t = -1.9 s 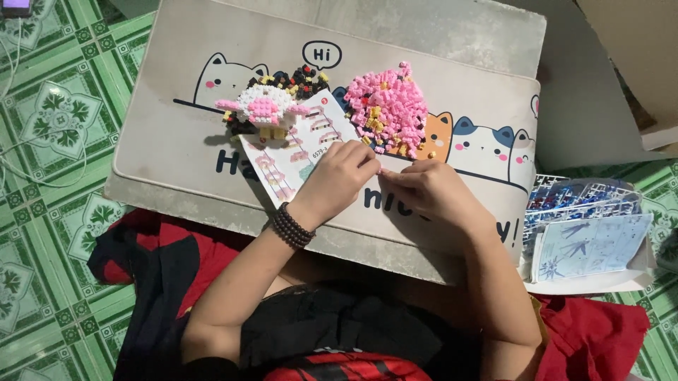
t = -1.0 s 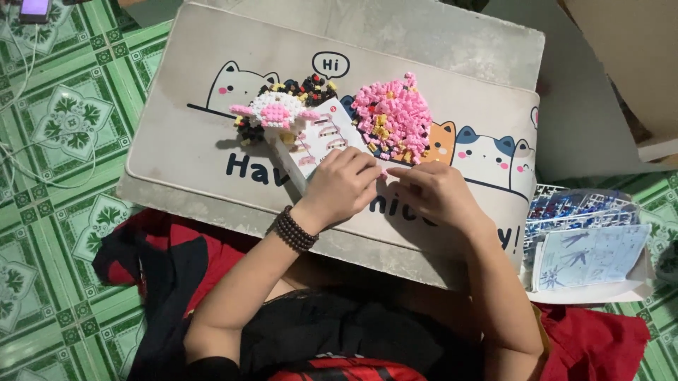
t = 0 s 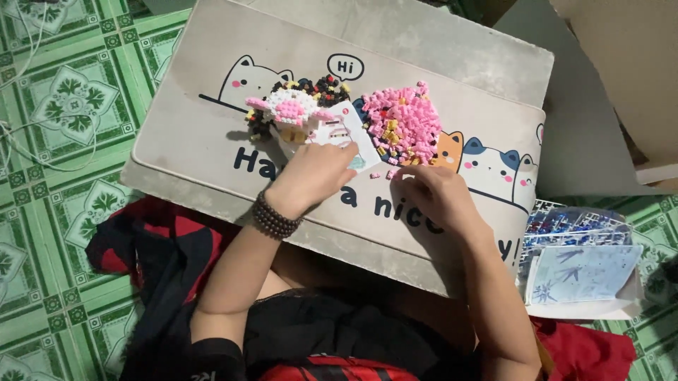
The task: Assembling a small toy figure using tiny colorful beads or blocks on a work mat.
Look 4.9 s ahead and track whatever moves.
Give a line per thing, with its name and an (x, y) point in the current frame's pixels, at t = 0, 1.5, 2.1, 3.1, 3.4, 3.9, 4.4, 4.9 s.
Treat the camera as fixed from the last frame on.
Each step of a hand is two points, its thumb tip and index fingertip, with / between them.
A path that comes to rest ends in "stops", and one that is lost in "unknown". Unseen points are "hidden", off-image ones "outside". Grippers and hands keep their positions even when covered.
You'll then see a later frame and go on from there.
folded instruction sheet: (334, 138) (308, 152) (310, 154) (310, 154) (313, 153) (303, 164) (307, 166) (310, 162)
small pink block strip: (393, 175) (374, 184) (362, 193) (363, 194) (364, 194) (358, 193) stops
left hand: (348, 171)/(347, 159) (315, 191)/(314, 184) (361, 199)/(357, 190) (357, 194)/(355, 188) (351, 191)/(348, 174) (313, 198)/(310, 184) (299, 189)/(297, 176) (286, 126)/(276, 90)
right hand: (409, 187)/(399, 174) (387, 192)/(375, 182) (373, 203)/(368, 184) (377, 202)/(372, 190) (374, 202)/(367, 190) (368, 193)/(356, 185) (370, 190)/(363, 185) (369, 194)/(363, 182)

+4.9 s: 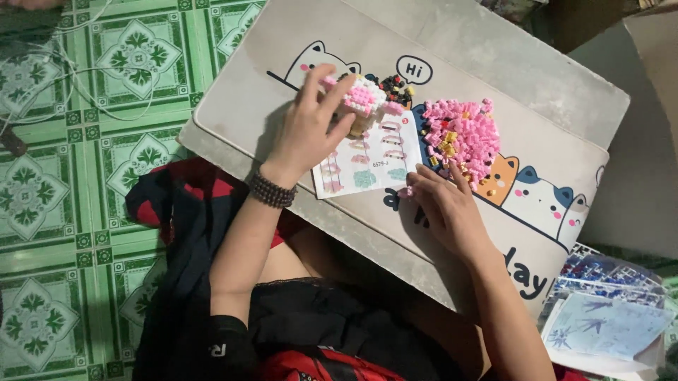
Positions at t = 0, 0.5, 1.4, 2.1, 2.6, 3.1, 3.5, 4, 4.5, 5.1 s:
folded instruction sheet: (366, 157) (366, 157) (366, 157) (366, 157) (366, 157) (366, 157) (366, 157) (366, 157) (366, 157) (386, 144)
left hand: (347, 113)/(350, 76) (366, 124)/(358, 88) (400, 199)/(396, 193) (407, 199)/(404, 195) (408, 196)/(405, 194) (407, 195)/(404, 193) (411, 189)/(403, 193) (410, 191)/(406, 194) (407, 189)/(405, 192) (400, 187)/(410, 175)
right hand: (415, 197)/(412, 184) (415, 199)/(410, 185) (415, 206)/(413, 196) (422, 211)/(414, 202) (420, 211)/(414, 201) (424, 209)/(415, 201) (424, 209)/(415, 202) (422, 207)/(417, 204) (423, 209)/(420, 207) (419, 207)/(412, 203)

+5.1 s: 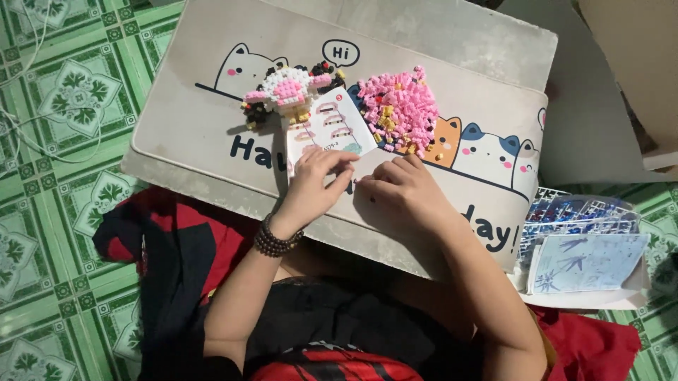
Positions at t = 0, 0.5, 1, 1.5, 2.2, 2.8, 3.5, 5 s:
folded instruction sheet: (323, 134) (311, 143) (300, 148) (321, 145) (313, 147) (302, 149) (318, 140) (295, 129)
left hand: (349, 173)/(357, 160) (241, 138)/(255, 135) (308, 177)/(312, 162) (339, 128)/(346, 118) (341, 126)/(341, 120) (281, 181)/(277, 168) (355, 363)/(401, 343) (355, 161)/(352, 141)
right hand: (369, 189)/(361, 187) (363, 189)/(352, 183) (363, 180)/(347, 176) (361, 178)/(346, 172) (362, 178)/(348, 173) (359, 180)/(343, 175) (360, 179)/(344, 175) (358, 185)/(352, 180)

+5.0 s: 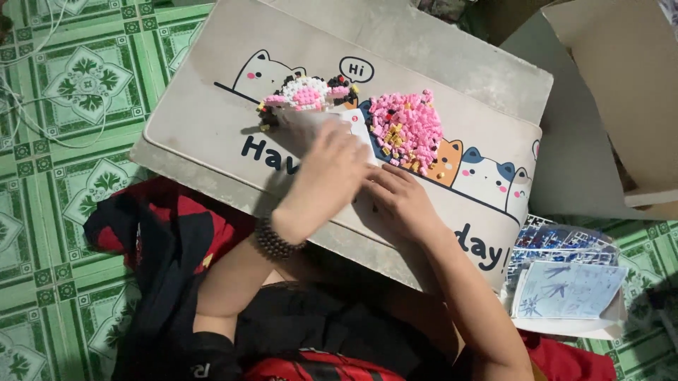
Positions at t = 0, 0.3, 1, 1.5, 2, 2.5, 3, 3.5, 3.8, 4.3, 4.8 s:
folded instruction sheet: (323, 131) (322, 148) (312, 155) stops
tiny pink block: hidden hidden hidden hidden hidden hidden hidden (410, 133) (411, 153) (364, 194) (363, 196)
left hand: (369, 169)/(368, 150) (311, 200)/(305, 179) (285, 128)/(280, 79) (287, 120)/(284, 99) (331, 150)/(334, 126) (392, 123)/(401, 111) (411, 133)/(412, 127) (411, 134)/(410, 128) (409, 154)/(408, 151) (360, 197)/(361, 193) (363, 195)/(362, 186)
right hand: (368, 192)/(362, 187) (370, 187)/(354, 179) (369, 193)/(355, 181) (371, 187)/(356, 183) (373, 187)/(358, 182) (381, 188)/(371, 181) (390, 183)/(391, 171) (418, 161)/(417, 157) (395, 185)/(395, 178) (384, 189)/(382, 184) (403, 182)/(389, 175)

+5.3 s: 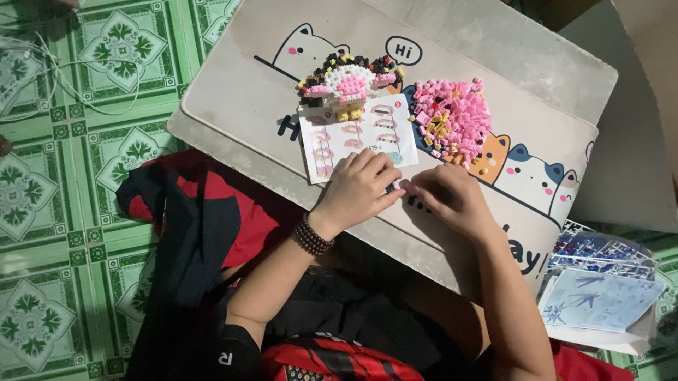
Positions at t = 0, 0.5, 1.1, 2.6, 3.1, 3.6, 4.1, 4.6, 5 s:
small pink block strip: (407, 186) (408, 190) (401, 188) (401, 189) (401, 189) (401, 189) (399, 199) (391, 201) (392, 201)
tiny pink block: (397, 185) (394, 178) (389, 172) (373, 170) (372, 173) (385, 186) (379, 191) (387, 191) (346, 159)
left hand: (400, 185)/(399, 175) (396, 181)/(395, 171) (390, 175)/(390, 168) (377, 172)/(378, 164) (376, 177)/(378, 170) (379, 189)/(384, 180) (379, 195)/(380, 186) (386, 192)/(385, 186) (350, 165)/(351, 156)
right hand: (418, 191)/(415, 181) (408, 203)/(408, 187) (401, 196)/(402, 185) unknown

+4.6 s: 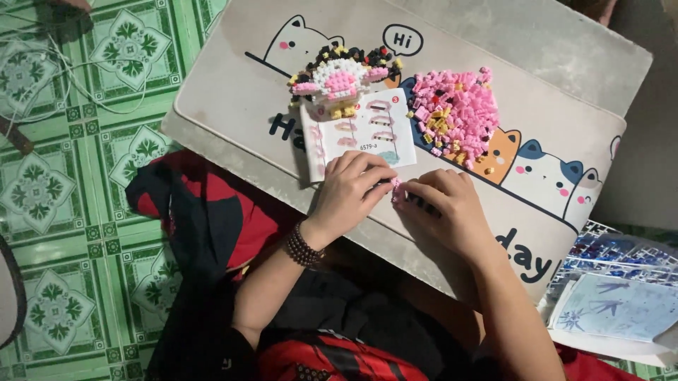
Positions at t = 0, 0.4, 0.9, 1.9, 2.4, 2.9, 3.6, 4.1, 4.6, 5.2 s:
tiny pink block: (394, 181) (346, 149) (322, 151) (395, 178) (399, 176) (398, 176) (397, 176) (394, 184) (393, 188) (394, 191)
left hand: (393, 182)/(392, 176) (350, 155)/(351, 145) (331, 152)/(329, 143) (395, 182)/(392, 174) (399, 179)/(396, 171) (398, 173)/(399, 169) (395, 182)/(395, 167) (395, 183)/(391, 177) (392, 190)/(392, 180) (396, 193)/(393, 185)
right hand: (403, 204)/(402, 184) (402, 204)/(402, 186) (402, 202)/(402, 185) (400, 200)/(399, 185) (404, 197)/(407, 185) (403, 198)/(405, 184) (398, 199)/(399, 184) (398, 208)/(399, 190) (403, 210)/(401, 195) (399, 209)/(399, 197)

